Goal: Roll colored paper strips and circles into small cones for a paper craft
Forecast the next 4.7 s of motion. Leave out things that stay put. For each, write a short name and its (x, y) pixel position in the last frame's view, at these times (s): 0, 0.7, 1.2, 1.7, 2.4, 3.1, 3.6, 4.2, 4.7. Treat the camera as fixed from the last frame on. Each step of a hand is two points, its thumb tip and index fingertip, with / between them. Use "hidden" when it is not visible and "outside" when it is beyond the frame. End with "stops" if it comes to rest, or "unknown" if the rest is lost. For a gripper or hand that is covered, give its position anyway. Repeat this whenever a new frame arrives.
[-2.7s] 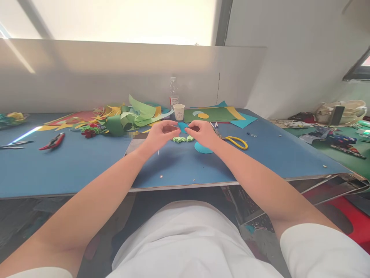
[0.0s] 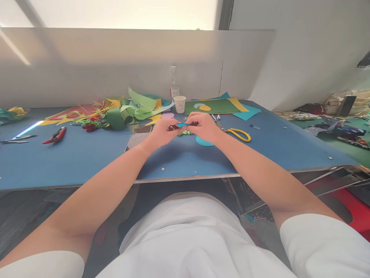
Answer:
left hand: (188, 130)/(181, 135) (187, 129)/(183, 131) (186, 133)/(183, 134) (186, 130)/(186, 131) (183, 126)/(180, 128) (184, 124)/(183, 120) (186, 127)/(184, 122) (186, 126)/(184, 122) (183, 124)/(179, 120)
right hand: (182, 128)/(186, 131) (185, 128)/(187, 129) (186, 125)/(192, 132) (184, 127)/(192, 131) (185, 126)/(193, 130) (183, 125)/(188, 128) stops

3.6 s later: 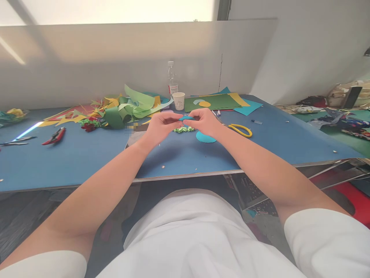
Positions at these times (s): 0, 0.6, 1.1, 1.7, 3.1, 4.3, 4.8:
teal paper circle: (187, 119) (186, 118) (186, 117) (187, 117) (179, 124) (181, 117) (182, 117)
left hand: (186, 124)/(183, 118) (185, 123)/(183, 118) (182, 120)/(178, 116) (182, 123)/(180, 116) (182, 127)/(181, 129) (178, 110)/(179, 117) (178, 111)/(179, 121)

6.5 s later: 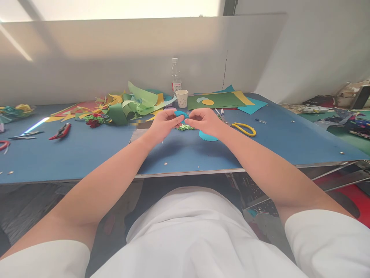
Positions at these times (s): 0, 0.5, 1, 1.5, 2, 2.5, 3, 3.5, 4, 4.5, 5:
teal paper circle: (182, 115) (181, 115) (183, 121) (183, 118) (184, 113) (184, 113) (187, 117) (187, 116) (184, 118) (183, 118) (163, 103)
left hand: (186, 118)/(183, 120) (187, 122)/(186, 121) (190, 128)/(187, 129) (188, 124)/(185, 125) (185, 115)/(184, 121) (185, 117)/(183, 121) (188, 122)/(185, 124) (186, 123)/(184, 121) (183, 120)/(179, 120) (188, 124)/(184, 127) (166, 107)/(162, 111)
right hand: (183, 122)/(192, 126) (187, 121)/(193, 123) (187, 123)/(190, 125) (185, 121)/(189, 121) (184, 120)/(191, 120) (184, 121)/(189, 119) (184, 122)/(187, 119) (183, 122)/(188, 121) (189, 120)/(188, 121) (190, 124)/(195, 125) (188, 120)/(193, 124)

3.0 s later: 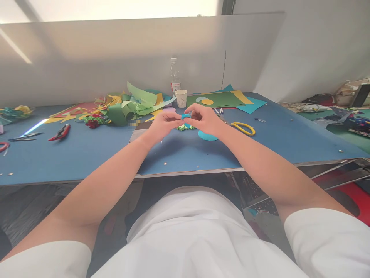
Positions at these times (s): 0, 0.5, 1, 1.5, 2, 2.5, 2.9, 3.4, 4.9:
teal paper circle: (186, 117) (186, 116) (183, 117) (183, 118) (162, 103) (160, 103) (161, 103) (156, 104) (168, 110)
thin white stick: (161, 138) (161, 138) (161, 138) (161, 138) (161, 138) (158, 133) (157, 130) (160, 116) (175, 110)
left hand: (187, 122)/(184, 124) (185, 122)/(183, 121) (182, 120)/(178, 120) (188, 124)/(183, 127) (165, 107)/(161, 111) (163, 105)/(157, 111) (162, 106)/(157, 112) (164, 105)/(158, 109) (176, 115)/(173, 116)
right hand: (183, 121)/(186, 118) (182, 122)/(187, 121) (188, 120)/(187, 120) (189, 124)/(194, 125) (187, 120)/(193, 124) (165, 137)/(163, 136) (167, 136)/(163, 137) (164, 119)/(171, 120) (175, 106)/(176, 103)

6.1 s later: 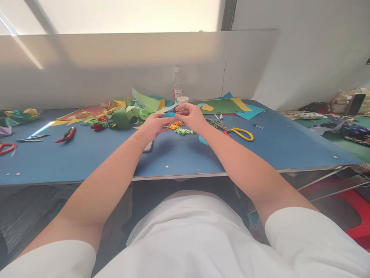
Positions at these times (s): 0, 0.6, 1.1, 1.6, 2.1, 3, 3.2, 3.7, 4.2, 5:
right hand: (172, 118)/(176, 112) (174, 119)/(175, 112) (171, 118)/(174, 113) (170, 117)/(175, 112) (173, 118)/(176, 111) (173, 119)/(176, 112) (174, 119)/(175, 113) (172, 120)/(176, 114) (174, 120)/(175, 115) (171, 118)/(176, 120)

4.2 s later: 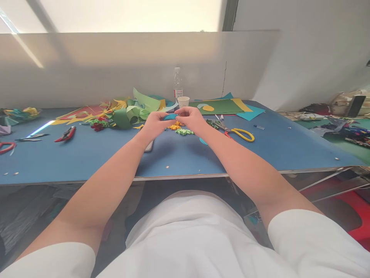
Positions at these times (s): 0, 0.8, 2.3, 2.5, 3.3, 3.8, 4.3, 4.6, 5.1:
right hand: (175, 120)/(176, 115) (172, 118)/(177, 120) (169, 114)/(176, 119) stops

